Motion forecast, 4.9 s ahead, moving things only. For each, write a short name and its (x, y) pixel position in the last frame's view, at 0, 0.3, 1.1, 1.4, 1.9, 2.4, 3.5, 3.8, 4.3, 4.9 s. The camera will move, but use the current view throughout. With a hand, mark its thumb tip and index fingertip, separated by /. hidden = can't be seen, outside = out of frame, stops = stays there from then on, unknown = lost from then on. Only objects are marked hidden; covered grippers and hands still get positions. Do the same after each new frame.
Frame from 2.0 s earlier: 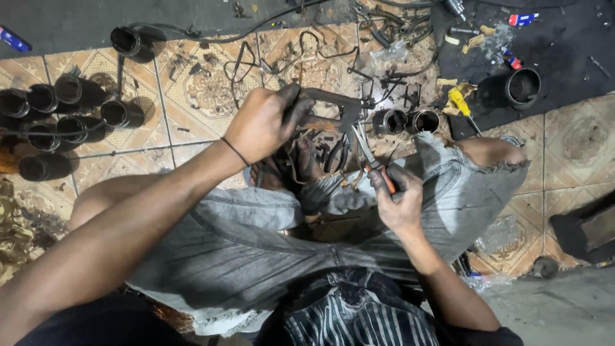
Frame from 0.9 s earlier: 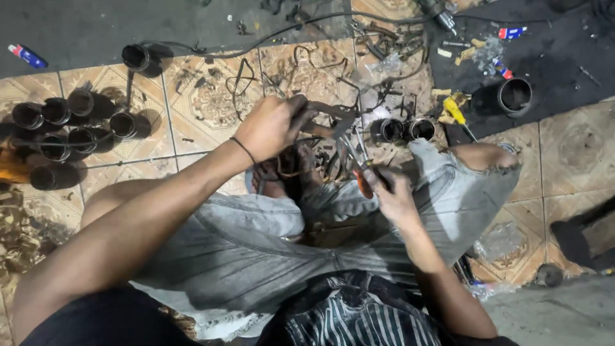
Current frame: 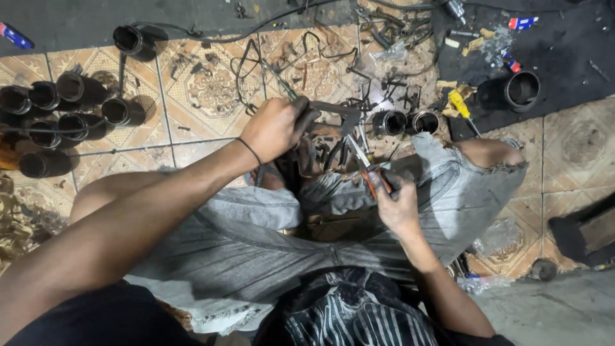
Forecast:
orange-handled long-nose pliers: (369, 167) (418, 149) (368, 170) (365, 168) (382, 161) (378, 147) (338, 178) (333, 177) (330, 182) (322, 184)
dark field coil with copper strip: (331, 118) (333, 130) (335, 130) (338, 133) (336, 131) (333, 132) stops
left hand: (315, 121)/(307, 121) (322, 133)/(313, 127) (322, 133)/(312, 135) (323, 135)/(313, 136) (320, 134)/(311, 133) (320, 132)/(310, 139) (319, 124)/(316, 124) (319, 127)/(316, 129) (318, 131)/(318, 133) (321, 136)/(318, 136)
right hand: (367, 176)/(369, 187) (424, 152)/(407, 165) (366, 175)/(368, 188) (363, 176)/(362, 190) (375, 172)/(387, 171) (379, 160)/(389, 154) (343, 180)/(347, 196) (335, 179)/(338, 196) (337, 187)/(337, 203) (328, 190)/(324, 202)

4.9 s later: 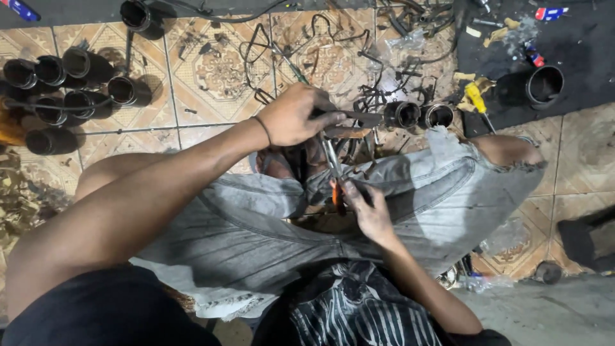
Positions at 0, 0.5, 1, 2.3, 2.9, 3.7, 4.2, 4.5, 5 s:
orange-handled long-nose pliers: (335, 174) (335, 169) (337, 171) (373, 164) (383, 162) (367, 173) (335, 172) (331, 171) (336, 164)
dark field coil with copper strip: (348, 123) (345, 123) (349, 124) (354, 129) (358, 131) (360, 123) (351, 125) (344, 123) (347, 120)
left hand: (338, 123)/(335, 123) (336, 127)/(332, 127) (338, 125)/(334, 128) (344, 131)/(340, 132) (342, 134)/(340, 133) (354, 120)/(342, 119) (350, 127)/(339, 119) (341, 124)/(329, 121) (351, 114)/(337, 119)
right hand: (341, 180)/(336, 192) (347, 176)/(344, 190) (345, 182)/(344, 198) (376, 174)/(389, 184) (389, 176)/(404, 181) (372, 181)/(365, 192) (320, 183)/(327, 190) (313, 168)/(322, 175) (317, 151)/(327, 160)

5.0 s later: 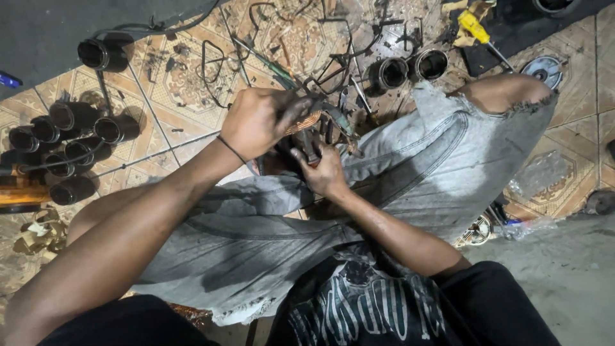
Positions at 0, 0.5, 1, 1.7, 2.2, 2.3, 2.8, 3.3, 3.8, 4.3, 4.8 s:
orange-handled long-nose pliers: (312, 157) (313, 149) (310, 144) (307, 141) (339, 155) (341, 148) (359, 125) (353, 120) (333, 107) (284, 177) (289, 185)
dark field coil with copper strip: (303, 113) (305, 112) (300, 113) (300, 112) (285, 107) (284, 108) (284, 108) (281, 105) (274, 119) (250, 175) (258, 196)
left hand: (303, 107)/(293, 114) (308, 115)/(294, 116) (298, 118)/(280, 122) (297, 117)/(283, 119) (281, 122)/(270, 108) (280, 125)/(270, 109) (275, 131)/(271, 109) (276, 127)/(265, 108) (253, 136)/(247, 117) (223, 184)/(225, 183) (252, 216)/(247, 195)
right hand: (288, 150)/(304, 155) (288, 151)/(298, 155) (287, 147)/(298, 148) (288, 136)/(297, 139) (330, 182)/(333, 179) (334, 176)/(339, 171) (362, 149)/(363, 134) (355, 141)/(354, 128) (326, 130)/(329, 113) (288, 194)/(291, 187) (291, 199)/(288, 193)

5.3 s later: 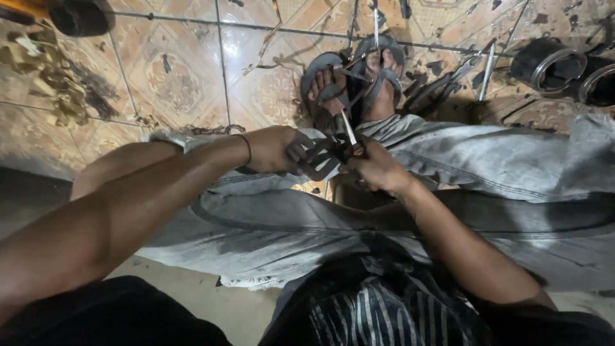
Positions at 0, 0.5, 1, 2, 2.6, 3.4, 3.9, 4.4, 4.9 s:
orange-handled long-nose pliers: (355, 145) (364, 148) (498, 114) hidden hidden (416, 253) (208, 167) (469, 185) (473, 62)
dark field coil with copper strip: (317, 157) (326, 131) (459, 101) hidden hidden (335, 170) (300, 205) outside outside
left hand: (303, 179)/(314, 151) (316, 126)/(314, 116) (418, 157)/(584, 49) outside unknown
right hand: (350, 167)/(347, 154) (360, 150)/(373, 140) (481, 76)/(475, 94) unknown

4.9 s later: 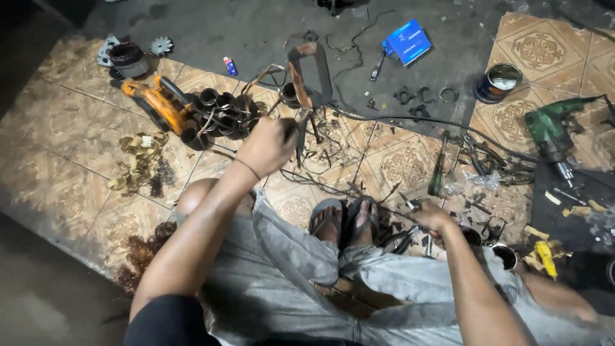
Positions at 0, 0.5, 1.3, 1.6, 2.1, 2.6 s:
orange-handled long-nose pliers: (417, 209) (414, 212) (438, 201) (475, 222) (479, 188) (433, 150)
dark field coil with copper strip: (309, 79) (342, 86) (391, 162) (394, 191) (391, 178) (389, 183)
left hand: (299, 140)/(295, 146) (325, 148)/(321, 149) (332, 204)/(334, 208) (333, 220)/(332, 226) (329, 207)/(330, 212) (332, 216)/(329, 221)
right hand: (410, 215)/(412, 205) (405, 222)/(408, 212) (442, 204)/(441, 187) (488, 244)/(478, 214) (490, 204)/(489, 206) (400, 170)/(410, 148)

